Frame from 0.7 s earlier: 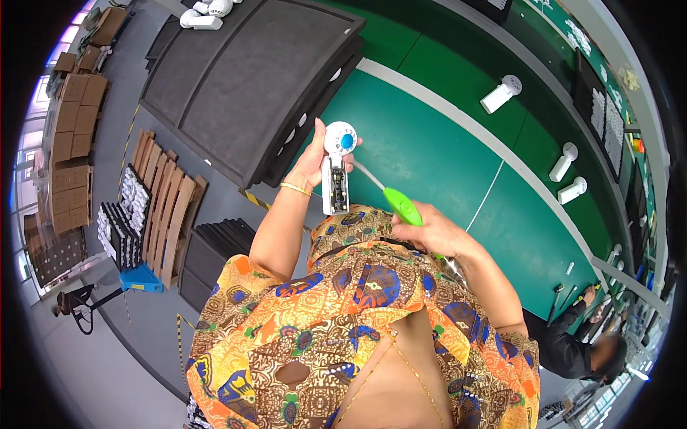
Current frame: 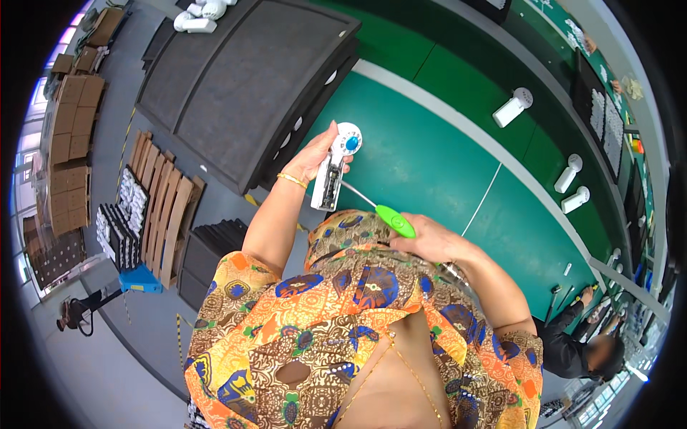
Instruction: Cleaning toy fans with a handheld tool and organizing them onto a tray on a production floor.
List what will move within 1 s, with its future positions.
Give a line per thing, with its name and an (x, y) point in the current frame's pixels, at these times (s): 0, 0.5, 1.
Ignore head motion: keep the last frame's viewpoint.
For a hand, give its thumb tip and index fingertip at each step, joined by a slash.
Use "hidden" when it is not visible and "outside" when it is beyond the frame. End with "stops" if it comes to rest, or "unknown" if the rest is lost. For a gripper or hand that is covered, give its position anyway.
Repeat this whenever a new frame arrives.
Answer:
white handheld toy fan: (336, 164) (450, 106) (470, 97)
green-handled tool with metal tip: (386, 216) (440, 213) (432, 215)
left hand: (332, 121)/(355, 135) (465, 97)/(453, 67) (226, 20)/(215, 16)
right hand: (392, 249)/(393, 240) (430, 237)/(429, 231) (424, 237)/(424, 230)

